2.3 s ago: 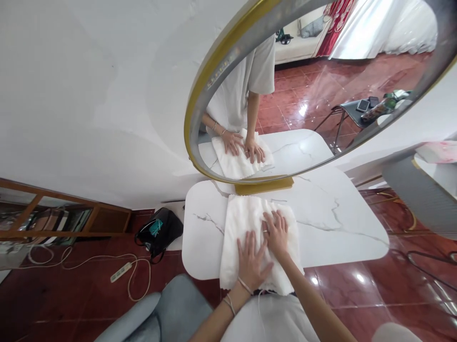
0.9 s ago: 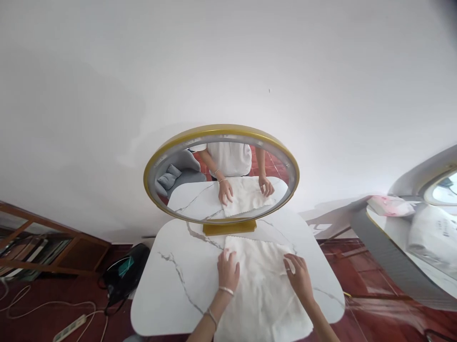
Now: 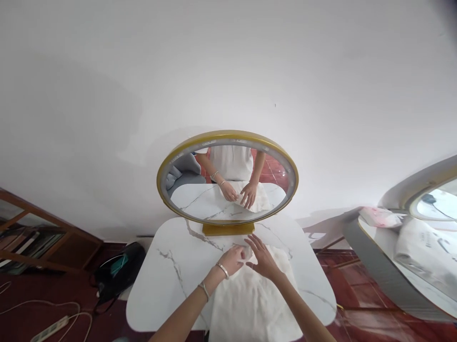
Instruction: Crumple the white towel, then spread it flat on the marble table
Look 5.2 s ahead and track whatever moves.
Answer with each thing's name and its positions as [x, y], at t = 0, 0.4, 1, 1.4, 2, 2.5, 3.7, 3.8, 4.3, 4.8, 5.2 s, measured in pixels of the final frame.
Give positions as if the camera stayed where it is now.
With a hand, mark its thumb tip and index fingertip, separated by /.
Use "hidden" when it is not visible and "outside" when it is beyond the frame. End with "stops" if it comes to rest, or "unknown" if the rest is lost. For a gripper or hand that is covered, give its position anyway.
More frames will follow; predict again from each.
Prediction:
white towel: [253, 296] [252, 295] [252, 301] [253, 302] [260, 299] [260, 289] [256, 179] [252, 176] [238, 171] [257, 187] [257, 176]
left hand: [241, 264]/[244, 260] [238, 255]/[244, 254] [232, 252]/[237, 255] [227, 254]/[232, 259] [212, 266]/[225, 267] [214, 257]/[223, 257] [266, 141]/[266, 141] [250, 134]/[250, 136] [228, 142]/[230, 128] [290, 148]/[281, 154] [263, 133]/[255, 138]
right hand: [250, 261]/[244, 242] [248, 258]/[244, 253] [270, 266]/[269, 270] [297, 275]/[302, 283] [306, 284]/[305, 284] [308, 269]/[304, 265] [288, 165]/[289, 160] [282, 159]/[282, 154] [243, 146]/[237, 133] [295, 165]/[291, 161] [289, 134]/[278, 142]

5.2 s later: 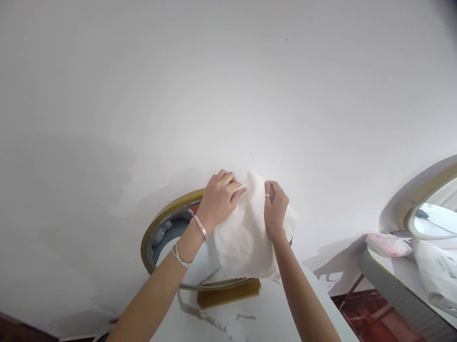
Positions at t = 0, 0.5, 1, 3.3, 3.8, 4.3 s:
white towel: [247, 230] [232, 233] [255, 243] [228, 224] [218, 270] [220, 284]
left hand: [244, 187]/[239, 191] [229, 198]/[226, 189] [261, 224]/[271, 218] [206, 218]/[214, 215] [201, 259]/[206, 258] [204, 284]/[212, 282]
right hand: [269, 184]/[262, 191] [232, 199]/[234, 185] [265, 235]/[267, 226] [240, 226]/[228, 223] [234, 263]/[221, 263] [229, 277]/[221, 279]

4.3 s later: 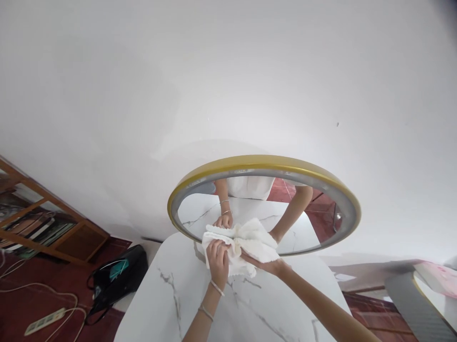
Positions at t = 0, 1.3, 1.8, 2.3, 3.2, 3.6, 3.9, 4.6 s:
white towel: [239, 253] [200, 224] [239, 255] [214, 216] [259, 256] [264, 267] [244, 269] [238, 273]
left hand: [224, 248]/[230, 248] [178, 225]/[178, 226] [223, 254]/[222, 251] [198, 229]/[198, 225] [246, 266]/[252, 257] [254, 273]/[258, 267] [232, 272]/[236, 261] [228, 269]/[232, 264]
right hand: [248, 250]/[239, 248] [203, 226]/[184, 228] [235, 256]/[233, 251] [222, 226]/[204, 222] [268, 259]/[257, 255] [280, 276]/[265, 262] [257, 276]/[244, 262] [253, 283]/[241, 261]

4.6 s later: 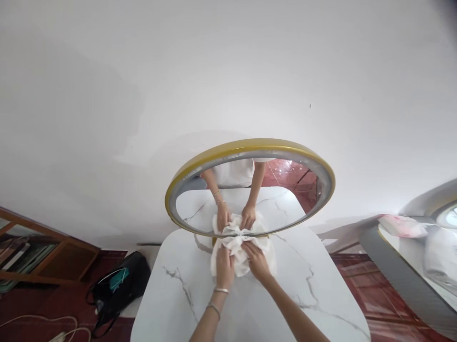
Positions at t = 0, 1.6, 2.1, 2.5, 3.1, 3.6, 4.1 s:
white towel: [240, 255] [279, 282] [279, 282] [283, 283] [318, 264] [365, 296] [303, 302]
left hand: [230, 253]/[233, 249] [248, 262]/[251, 261] [247, 265]/[247, 268] [246, 270]/[242, 272] [265, 255]/[258, 251] [285, 254]/[287, 259] [292, 266]/[292, 253]

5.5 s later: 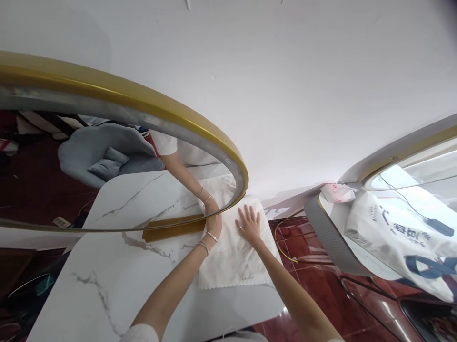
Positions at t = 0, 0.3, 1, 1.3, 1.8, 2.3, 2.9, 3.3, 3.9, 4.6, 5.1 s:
white towel: [234, 247] [234, 248] [251, 284] [250, 275] [247, 269] [210, 288] [179, 297] [132, 317] [168, 298] [112, 302] [119, 276]
left hand: [218, 215]/[218, 214] [219, 215]/[219, 216] [243, 253]/[247, 240] [260, 317]/[257, 284] [255, 309]/[250, 275] [206, 287]/[201, 265] [171, 266]/[164, 251] [134, 320]/[127, 298] [167, 335]/[165, 305] [108, 264]/[113, 254] [111, 240]/[115, 227]
right hand: [238, 221]/[238, 209] [235, 220]/[235, 208] [269, 275]/[271, 258] [267, 268]/[266, 252] [256, 293]/[260, 271] [219, 283]/[222, 261] [187, 265]/[191, 247] [147, 282]/[147, 263] [175, 329]/[174, 306] [123, 268]/[132, 250] [119, 237]/[123, 224]

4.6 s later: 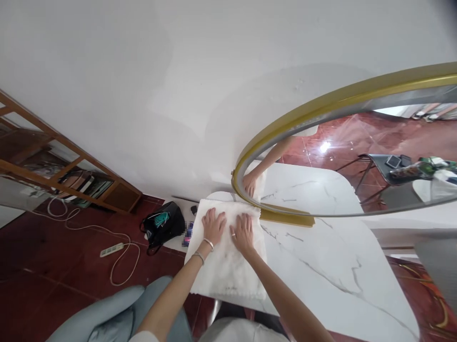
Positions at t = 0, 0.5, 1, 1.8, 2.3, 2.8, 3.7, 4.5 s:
white towel: [227, 249] [226, 232] [218, 266] [227, 233] [219, 251] [260, 263] [265, 262] [354, 283]
left hand: [224, 219]/[223, 213] [222, 202]/[223, 193] [203, 269]/[199, 252] [219, 222]/[215, 209] [209, 269]/[206, 251] [250, 283]/[251, 261] [264, 297]/[259, 266] [343, 270]/[337, 260]
right hand: [233, 227]/[237, 215] [225, 202]/[226, 192] [206, 239]/[201, 229] [232, 232]/[233, 219] [216, 279]/[212, 258] [255, 305]/[255, 276] [268, 300]/[266, 276] [383, 279]/[375, 269]

